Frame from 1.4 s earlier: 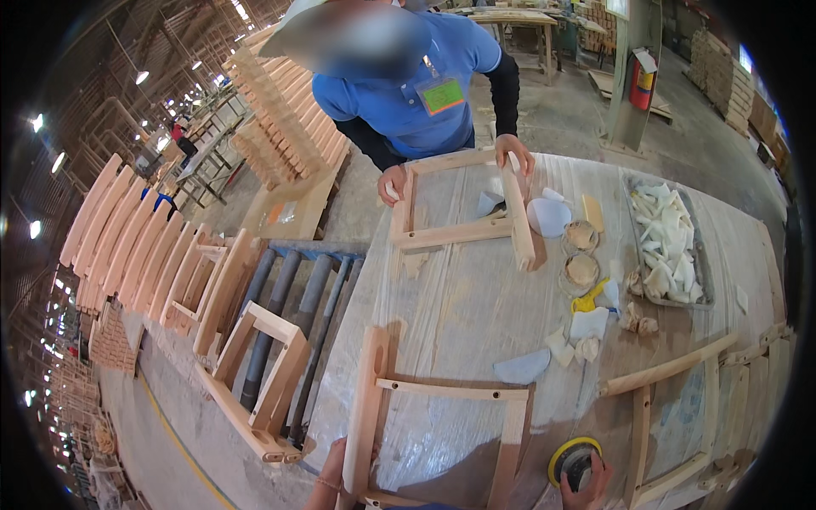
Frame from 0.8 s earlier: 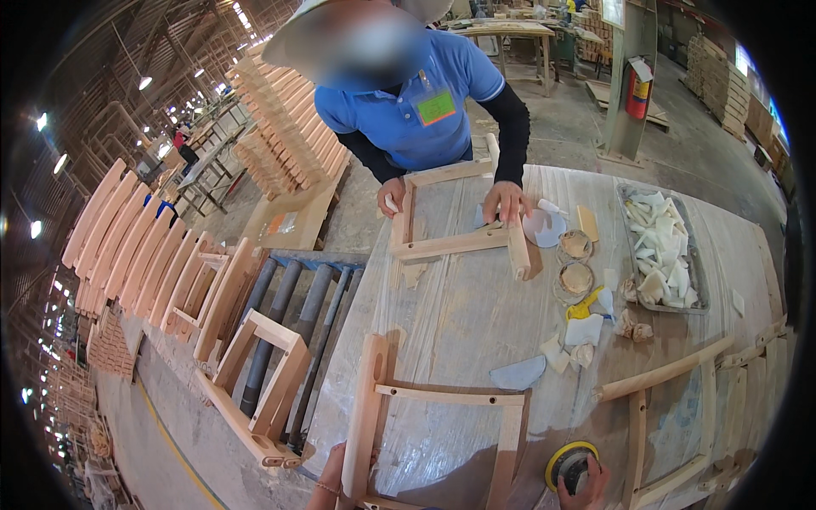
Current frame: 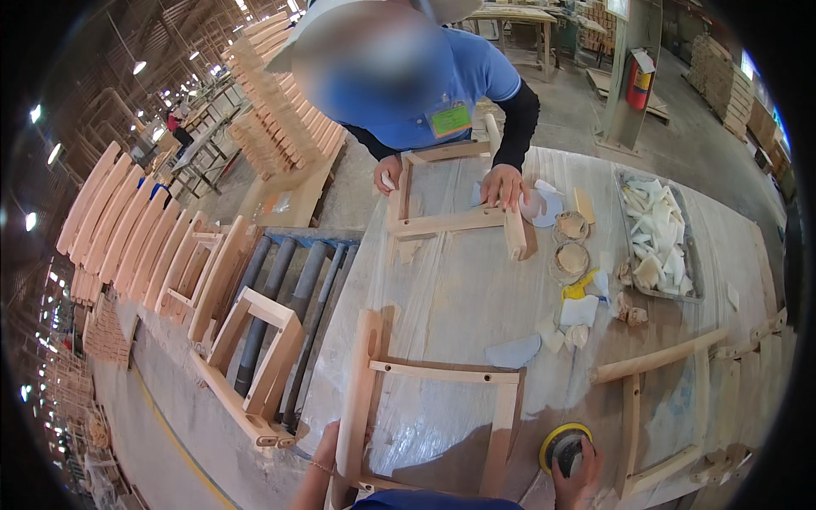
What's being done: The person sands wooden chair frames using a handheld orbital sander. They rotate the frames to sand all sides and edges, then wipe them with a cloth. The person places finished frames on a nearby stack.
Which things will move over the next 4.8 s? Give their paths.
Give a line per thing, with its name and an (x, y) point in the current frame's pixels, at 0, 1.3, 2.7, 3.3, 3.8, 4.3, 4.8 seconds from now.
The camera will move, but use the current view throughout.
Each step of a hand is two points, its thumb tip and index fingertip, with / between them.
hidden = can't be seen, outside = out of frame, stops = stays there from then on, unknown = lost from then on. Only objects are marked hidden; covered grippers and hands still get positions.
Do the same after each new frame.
wooden chair frame: (425, 425) (423, 423) (436, 412) stops
left hand: (346, 420)/(363, 427) (347, 421)/(364, 424) outside outside (481, 236)/(450, 195) (484, 219)/(458, 185) (486, 247)/(471, 215)

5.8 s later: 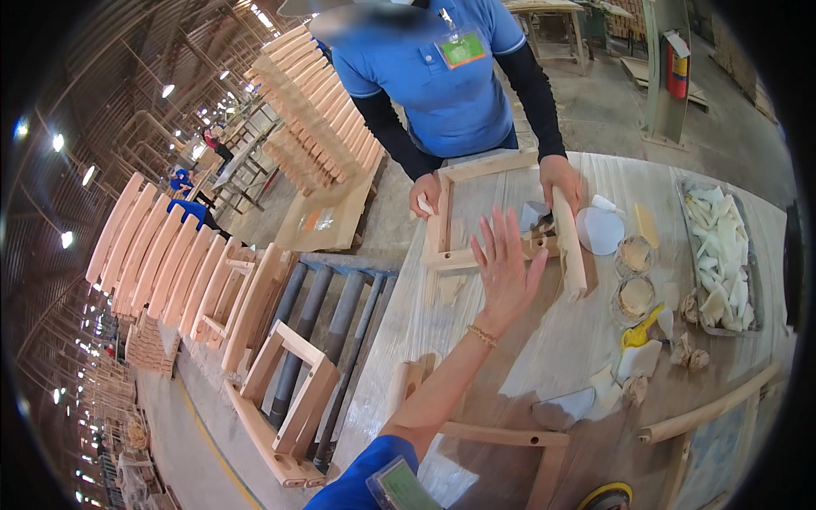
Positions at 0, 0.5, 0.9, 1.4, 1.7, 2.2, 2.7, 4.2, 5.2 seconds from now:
right hand: outside/(624, 505) outside/(623, 505) outside/(624, 501) outside/(623, 500) outside/(625, 500) outside/(623, 500) outside/(624, 498) (592, 313)/(644, 233) (507, 269)/(545, 243)

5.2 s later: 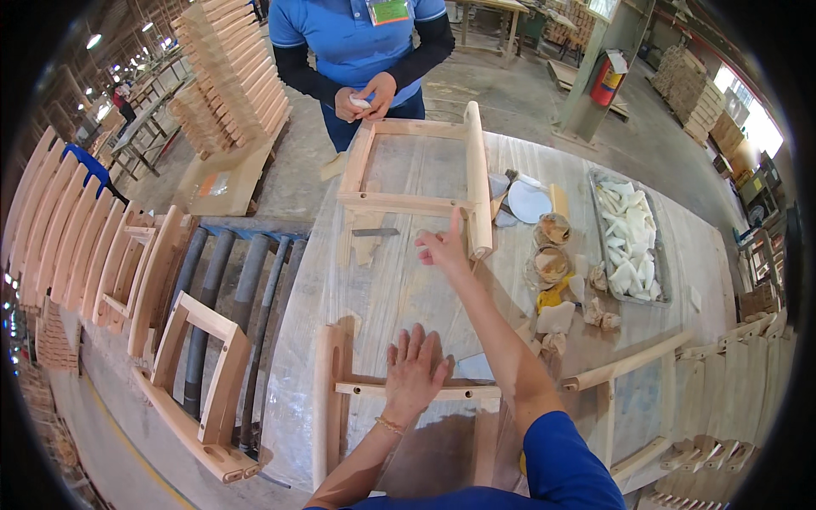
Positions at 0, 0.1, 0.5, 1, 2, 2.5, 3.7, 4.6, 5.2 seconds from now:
right hand: (423, 233)/(459, 211) (414, 237)/(449, 209) (199, 310)/(183, 267) (443, 289)/(436, 259) (486, 397)/(477, 378) (542, 452)/(558, 430) (532, 460)/(562, 432) (536, 454)/(566, 426) (541, 464)/(572, 434)

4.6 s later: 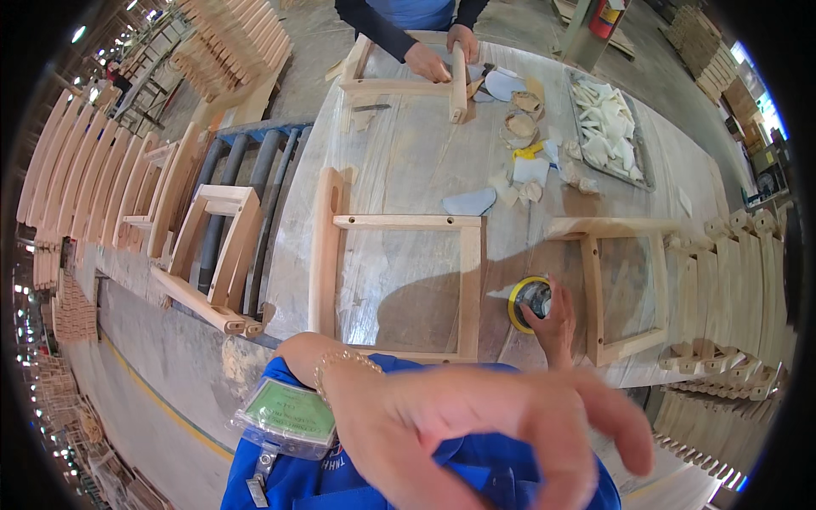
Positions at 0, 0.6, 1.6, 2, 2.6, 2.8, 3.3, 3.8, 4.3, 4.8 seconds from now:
wooden chair frame: (398, 283) (398, 283) (385, 292) (386, 297) (381, 287) (381, 287) (385, 292) stops
crumpled off-white cloth: (529, 191) (529, 191) (533, 192) (521, 210) (462, 284) (462, 294) (489, 251) (481, 260) (472, 261) (472, 263)
left hand: outside (420, 322)/(429, 286) (317, 251)/(307, 234) (320, 249)/(305, 235) (440, 293)/(438, 283) (439, 300)/(438, 289) (308, 240)/(295, 233) (320, 242)/(305, 238) stops
right hand: (525, 307)/(551, 275) (531, 319)/(558, 282) (533, 179)/(549, 185) (523, 212)/(524, 197) (454, 282)/(457, 273) (452, 288)/(457, 289) (481, 248)/(479, 244) (472, 258)/(472, 245) (465, 261)/(463, 244) (467, 263)/(465, 247)

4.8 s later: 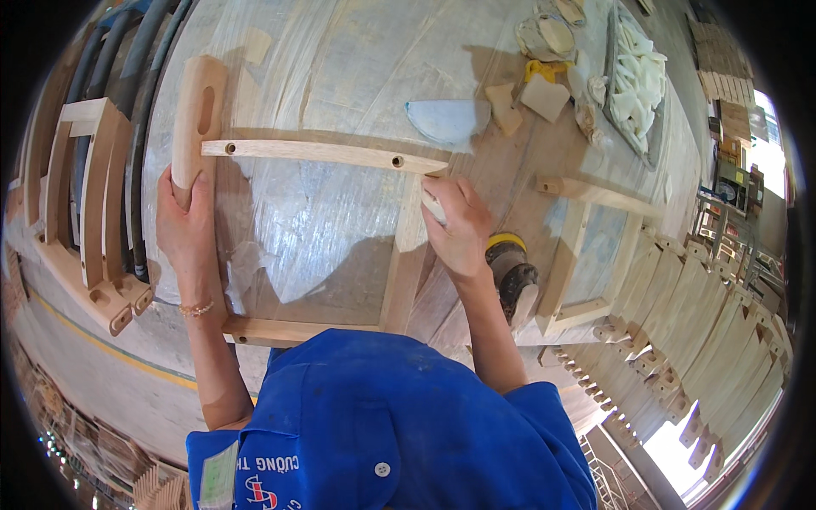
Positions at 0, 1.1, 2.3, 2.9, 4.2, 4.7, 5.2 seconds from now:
crumpled off-white cloth: (433, 205) (439, 206) (450, 216) stops
white square foam pad: (544, 97) (544, 97) (537, 99) (428, 181) (445, 183) (461, 187) (494, 270)
left hand: (201, 173)/(180, 162) (200, 172)/(179, 161) (199, 173)/(181, 161) (204, 167)/(183, 152) (201, 164)/(178, 149) (201, 161)/(175, 148) (201, 150)/(174, 142)
right hand: (427, 205)/(430, 185) (432, 207)/(440, 191) (542, 105)/(558, 84) (444, 180)/(428, 174) (457, 177)/(439, 168) (470, 184)/(456, 174) (494, 256)/(498, 231)

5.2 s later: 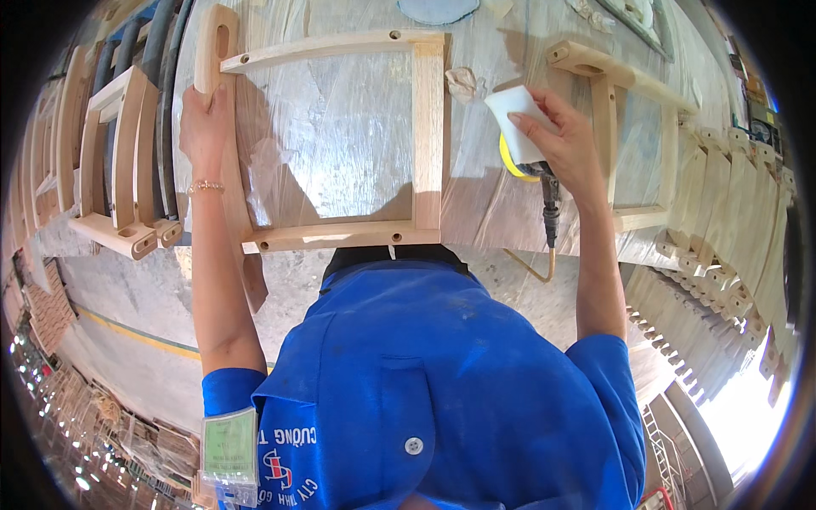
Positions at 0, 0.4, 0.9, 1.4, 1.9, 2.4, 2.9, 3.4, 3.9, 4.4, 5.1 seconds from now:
wooden chair frame: (329, 138) (326, 130) (320, 120) (228, 84) (229, 83) (189, 143) (222, 152) (273, 188) (234, 164) (227, 277) (260, 461)
yellow and black orbital sander: (525, 159) (525, 159) (525, 159) (525, 159) (525, 159) (525, 159) (525, 159) (525, 159) (525, 159) (528, 143) (629, 203)
white square foam pad: (520, 122) (514, 3) stops
left hand: (222, 85)/(197, 87) (217, 132)/(205, 126) (235, 142)/(230, 148) (118, 164)/(101, 143) unknown
right hand: (518, 112)/(517, 94) (537, 64)/(555, 37) (448, 141)/(462, 113) (456, 58)/(417, 49) (434, 66)/(426, 56) (475, 80)/(465, 66) (458, 102)/(411, 106) (473, 58)/(404, 65) (512, 98)/(532, 57) (516, 148)/(548, 106) (615, 217)/(659, 163)

